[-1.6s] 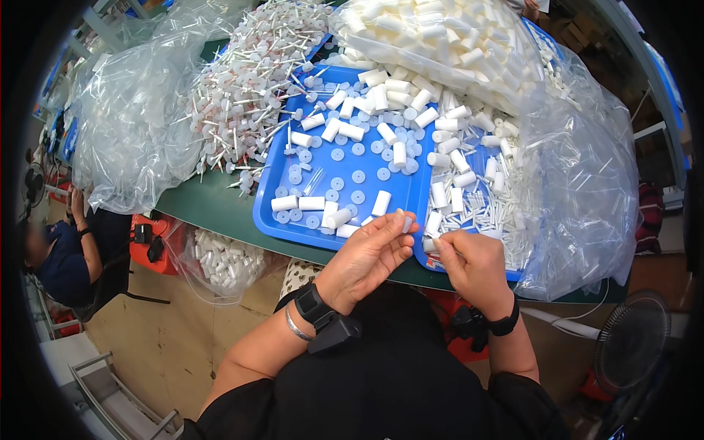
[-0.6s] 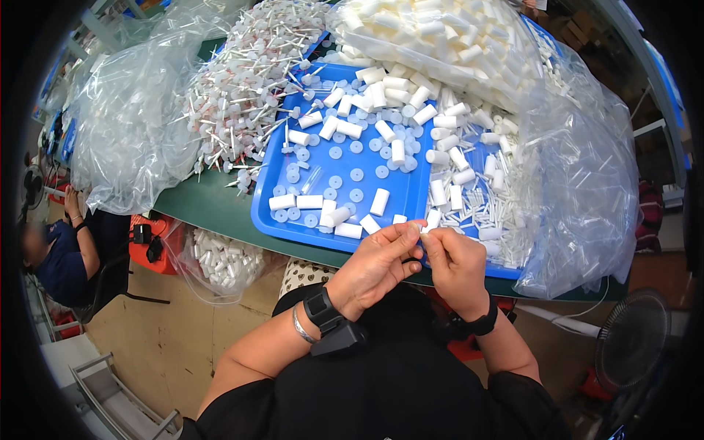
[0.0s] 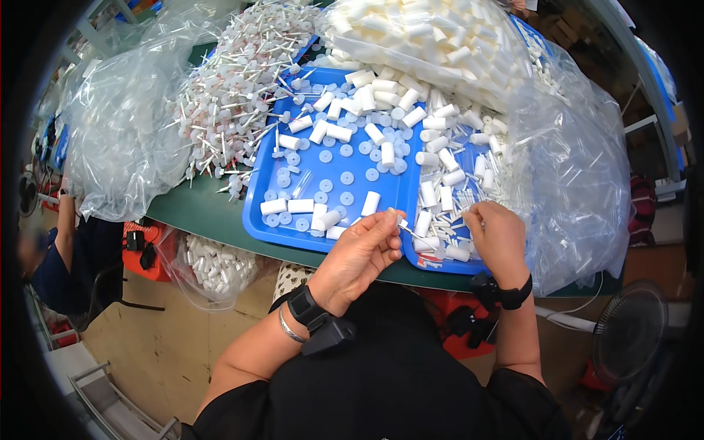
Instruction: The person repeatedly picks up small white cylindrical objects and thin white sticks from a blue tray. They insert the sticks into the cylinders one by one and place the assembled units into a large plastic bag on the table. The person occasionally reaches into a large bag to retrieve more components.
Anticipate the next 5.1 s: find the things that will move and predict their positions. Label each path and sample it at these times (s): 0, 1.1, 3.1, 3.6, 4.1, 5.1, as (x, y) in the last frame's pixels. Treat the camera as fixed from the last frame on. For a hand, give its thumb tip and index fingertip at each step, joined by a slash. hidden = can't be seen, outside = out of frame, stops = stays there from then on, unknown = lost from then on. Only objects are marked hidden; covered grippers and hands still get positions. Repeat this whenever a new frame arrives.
small translucent cap: (401, 222) (401, 218) (311, 238) hidden hidden hidden
thin white stick: (460, 217) (428, 231) hidden hidden hidden hidden
left hand: (389, 212)/(403, 219) (388, 213)/(400, 210) (295, 244)/(312, 241) (266, 280)/(280, 276) (324, 245)/(321, 229) (395, 240)/(390, 224)
right hand: (468, 216)/(473, 216) (436, 238)/(438, 234) unknown

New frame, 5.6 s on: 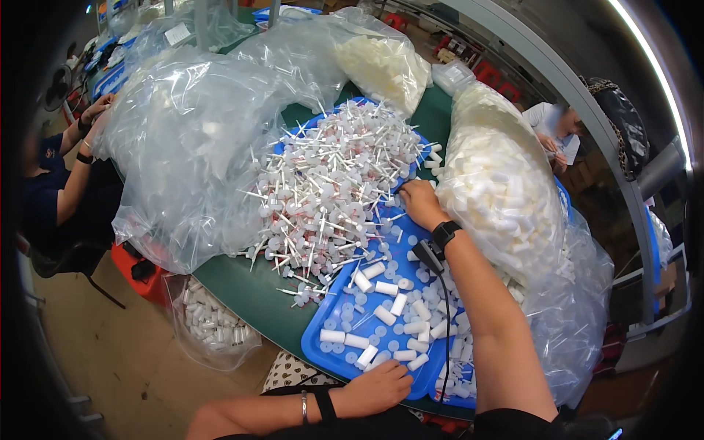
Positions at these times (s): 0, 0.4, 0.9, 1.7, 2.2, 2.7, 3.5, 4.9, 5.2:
blue tray of cylinders and caps: (380, 306) (373, 321) (376, 322) (376, 318) (374, 322) (372, 327) (372, 333) stops
left hand: (395, 396)/(396, 391) (388, 410)/(387, 407) (388, 410)/(387, 406) (389, 408)/(387, 405) (389, 411)/(387, 408) (390, 415)/(386, 413) (386, 419)/(385, 417) (382, 425)/(379, 424) (383, 425)/(382, 423)
right hand: (400, 193)/(400, 188) (393, 203)/(394, 195) (405, 211)/(403, 197) (399, 192)/(422, 169) (415, 187)/(415, 181) (409, 223)/(411, 211) (411, 242)/(408, 214) (454, 238)/(443, 229) (461, 249)/(460, 232)

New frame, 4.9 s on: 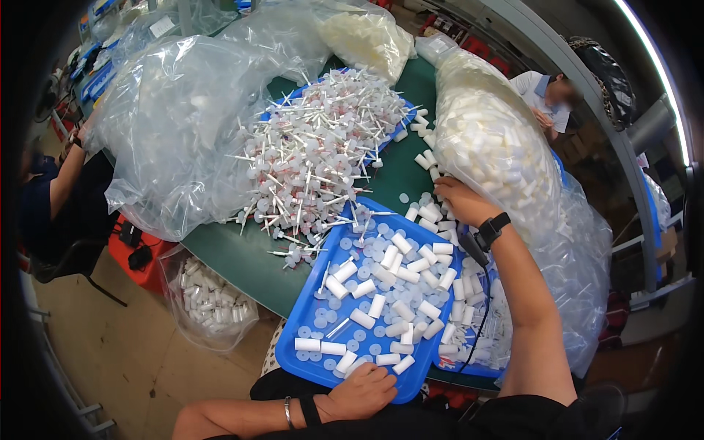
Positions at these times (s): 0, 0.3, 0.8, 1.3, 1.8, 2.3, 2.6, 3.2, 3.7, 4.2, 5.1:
small handful of white cylinders and caps: hidden hidden hidden hidden hidden hidden hidden (415, 208) (428, 203) hidden hidden
left hand: (386, 397)/(383, 396) (387, 397)/(386, 394) (388, 394)/(384, 392) (393, 391)/(387, 391) (393, 393)/(389, 390) (390, 392)/(386, 390) (389, 392)/(387, 389) (380, 403)/(379, 401) (371, 406)/(374, 403) stops
right hand: (448, 199)/(436, 191) (455, 209)/(453, 192) (421, 177)/(433, 162) (413, 154)/(432, 146) (423, 189)/(442, 174) (423, 208)/(424, 195) (436, 205)/(433, 194) (421, 230)/(398, 199) (428, 216)/(421, 203) (447, 248)/(437, 224) (441, 242)/(433, 228)

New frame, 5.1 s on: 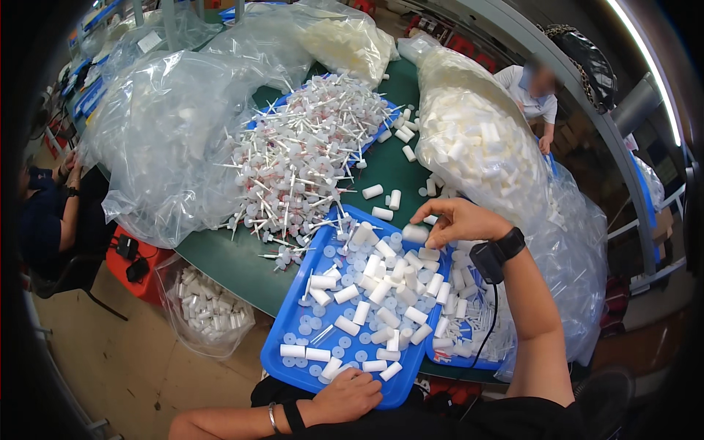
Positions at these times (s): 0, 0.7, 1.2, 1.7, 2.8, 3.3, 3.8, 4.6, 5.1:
right hand: (428, 237)/(421, 223) (403, 209)/(394, 198) (430, 208)/(427, 201) (412, 224)/(406, 216) (385, 178)/(387, 175) (372, 181)/(377, 174) (368, 208)/(366, 197) (445, 241)/(439, 233) (441, 227)/(436, 215)

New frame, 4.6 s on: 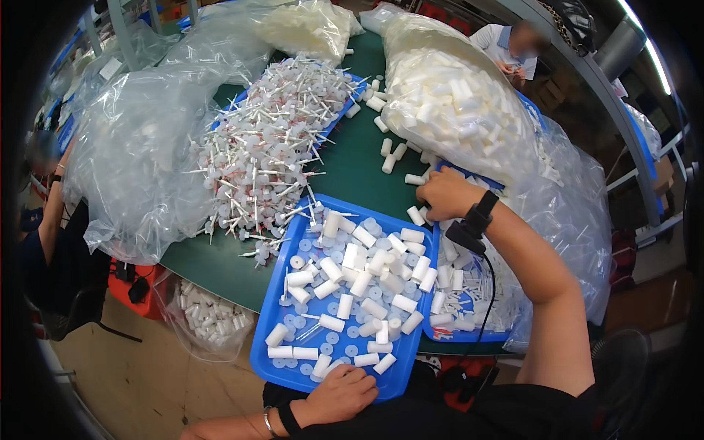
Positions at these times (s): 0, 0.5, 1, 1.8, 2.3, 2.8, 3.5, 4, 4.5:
blue tray of cylinders and caps: (347, 299) (346, 298) (345, 296) (348, 292) (344, 291) (347, 291) (360, 251) (363, 238) (360, 235)
left hand: (368, 397)/(373, 393) (370, 396)/(377, 391) (371, 395)/(372, 393) (371, 392)/(375, 390) (371, 392)/(375, 388) (370, 389)/(374, 385) (381, 350)/(387, 344) (395, 337)/(407, 321) (402, 339)/(396, 320)
right hand: (435, 213)/(428, 206) (428, 199)/(421, 187) (419, 211)/(410, 199) (395, 175)/(389, 166) (385, 207)/(394, 204) (397, 185)/(402, 182) (453, 214)/(445, 204) (407, 202)/(407, 177) (366, 187)/(373, 171)

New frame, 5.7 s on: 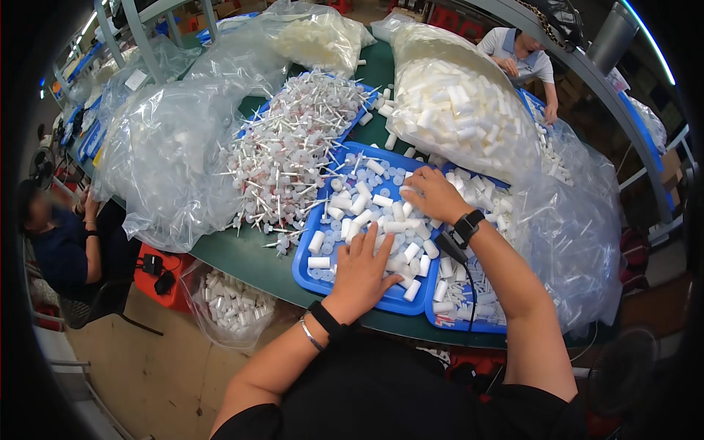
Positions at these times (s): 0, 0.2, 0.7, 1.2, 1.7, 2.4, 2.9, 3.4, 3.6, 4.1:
clear plastic box of pins: (620, 80) (620, 80) (620, 80) (620, 80) (620, 80) (620, 80) (631, 79) (670, 190) (520, 256) (382, 272)
large handful of white cylinders: (396, 220) (400, 220) (459, 234) (489, 223) hidden hidden hidden hidden hidden hidden
left hand: (397, 279)/(393, 237) (401, 275)/(406, 238) (458, 254)/(463, 223) (482, 267)/(491, 231) (405, 310)/(418, 284) (392, 310)/(404, 292) (401, 307)/(415, 282) (437, 305)/(445, 279) (453, 296)/(456, 255) (346, 244)/(396, 233)
right hand: (406, 198)/(408, 187) (403, 218)/(405, 205) (462, 213)/(462, 206) (621, 119)/(618, 116) (622, 75)/(628, 60) (630, 92)/(630, 80) (648, 81)/(649, 83) (682, 217)/(683, 214) (567, 290)/(575, 291) (480, 277)/(494, 228)

